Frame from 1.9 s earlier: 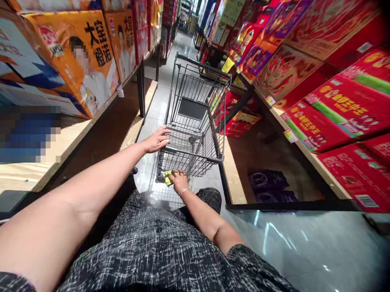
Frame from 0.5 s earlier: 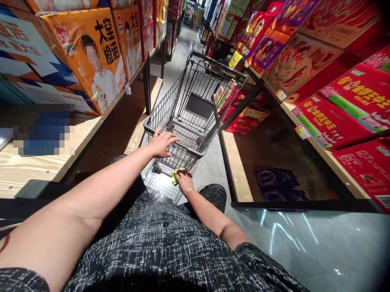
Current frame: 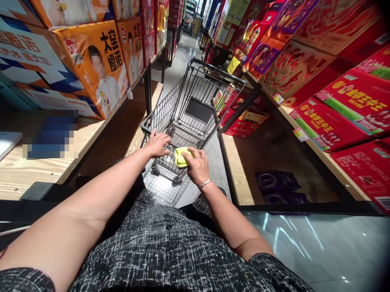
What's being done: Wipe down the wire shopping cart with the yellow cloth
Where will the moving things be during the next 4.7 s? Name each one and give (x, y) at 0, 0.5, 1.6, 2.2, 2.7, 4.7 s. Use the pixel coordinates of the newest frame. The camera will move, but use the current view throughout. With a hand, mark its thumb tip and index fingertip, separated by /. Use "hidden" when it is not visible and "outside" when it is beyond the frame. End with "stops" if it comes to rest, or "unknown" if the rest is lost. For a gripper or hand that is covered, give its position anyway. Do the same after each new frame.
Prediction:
wire shopping cart: (190, 122) (187, 119) (180, 117) (184, 123) (197, 126) (210, 136)
yellow cloth: (182, 157) (200, 138) (170, 145) (200, 129) (173, 151) (196, 136)
left hand: (170, 152)/(171, 145) (168, 140)/(164, 143) (162, 144)/(164, 142) (154, 146)/(158, 141) (167, 138)/(168, 134) (180, 147)/(180, 144)
right hand: (190, 162)/(182, 153) (200, 144)/(199, 134) (179, 147)/(172, 144) (205, 131)/(201, 129) (175, 156)/(168, 151) (192, 143)/(194, 133)

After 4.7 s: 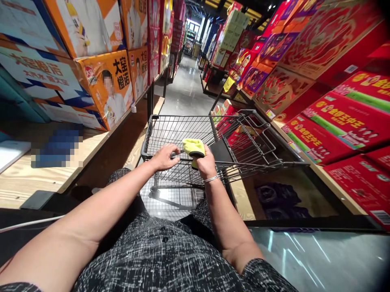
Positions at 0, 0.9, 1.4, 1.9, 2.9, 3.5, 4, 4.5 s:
wire shopping cart: (207, 148) (206, 146) (207, 149) (204, 148) (204, 148) (201, 143) (196, 142) (195, 139)
yellow cloth: (194, 148) (183, 146) (169, 153) (225, 157) (170, 175) (174, 173) (197, 147) (184, 171)
left hand: (179, 158)/(179, 155) (186, 153)/(188, 154) (165, 134)/(165, 149) (168, 151)/(163, 155) (170, 156)/(170, 154) (177, 151)/(182, 146) (170, 136)/(169, 138) (182, 153)/(186, 140)
right hand: (190, 155)/(192, 146) (191, 151)/(188, 138) (176, 158)/(169, 152) (233, 165)/(226, 156) (167, 183)/(161, 180) (176, 175)/(173, 174) (203, 154)/(196, 145) (186, 172)/(181, 170)

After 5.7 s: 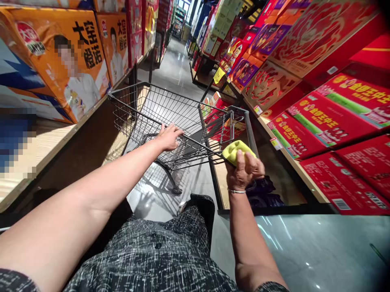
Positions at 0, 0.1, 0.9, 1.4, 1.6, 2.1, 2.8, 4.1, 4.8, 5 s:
yellow cloth: hidden hidden (243, 158) (228, 162) (220, 145) (216, 143) (213, 140) (195, 151) (193, 158) (225, 141)
left hand: (178, 143)/(184, 134) (179, 143)/(185, 134) (175, 144)/(185, 136) (176, 142)/(176, 138) (192, 149)/(192, 145) (192, 159)/(184, 162) (180, 140)/(180, 148) (166, 119)/(187, 117) (173, 133)/(163, 148) (165, 134)/(152, 142)

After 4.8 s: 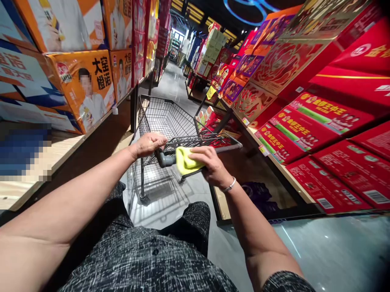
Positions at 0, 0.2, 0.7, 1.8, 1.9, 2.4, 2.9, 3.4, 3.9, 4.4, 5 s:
wire shopping cart: (172, 134) (174, 134) (172, 131) (162, 138) (161, 137) (159, 142) (160, 139) (163, 144) (177, 145) (183, 146) (181, 148)
yellow cloth: (187, 161) (215, 147) (199, 142) (201, 149) (200, 151) (177, 163) (185, 153) (176, 150) (161, 149) (189, 154) (190, 152)
left hand: (169, 139)/(161, 153) (163, 140)/(152, 148) (181, 145)/(179, 134) (147, 129)/(144, 128) (145, 129)/(144, 124) (138, 122)/(130, 105) (189, 186)/(181, 167) (159, 173)/(170, 164) (145, 153)/(143, 153) (151, 142)/(138, 143) (153, 126)/(151, 117)
right hand: (199, 163)/(187, 157) (221, 156)/(215, 144) (201, 156)/(201, 140) (210, 156)/(203, 150) (209, 158)/(202, 152) (187, 171)/(175, 159) (188, 158)/(189, 148) (181, 158)/(176, 147) (167, 160)/(162, 144) (197, 162)/(190, 152) (194, 159)/(190, 149)

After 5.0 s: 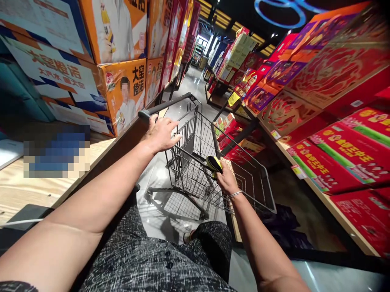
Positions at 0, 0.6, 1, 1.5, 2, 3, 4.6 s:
wire shopping cart: (208, 162) (201, 152) (200, 152) (196, 156) (197, 155) stops
yellow cloth: (214, 165) (182, 116) (179, 150) (196, 118) (202, 119) (212, 120) (175, 175)
left hand: (181, 135)/(180, 125) (173, 125)/(167, 100) (172, 120)/(173, 98) (169, 118)/(171, 96) (170, 119)/(172, 97) (169, 118)/(173, 99) (188, 130)/(187, 123)
right hand: (218, 173)/(214, 162) (189, 122)/(184, 113) (185, 152)/(180, 151) (201, 119)/(198, 115) unknown

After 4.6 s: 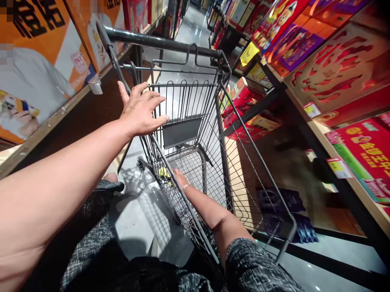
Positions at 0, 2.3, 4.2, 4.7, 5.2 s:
wire shopping cart: (194, 158) (188, 160) (181, 154) (185, 153) (185, 151)
yellow cloth: (165, 174) (165, 182) hidden (159, 182) hidden
left hand: (171, 116)/(171, 100) (179, 146)/(182, 118) (171, 125)/(175, 115) (173, 114)/(174, 108) (172, 115)/(173, 110)
right hand: (173, 179)/(168, 173) (173, 189)/(167, 180) unknown

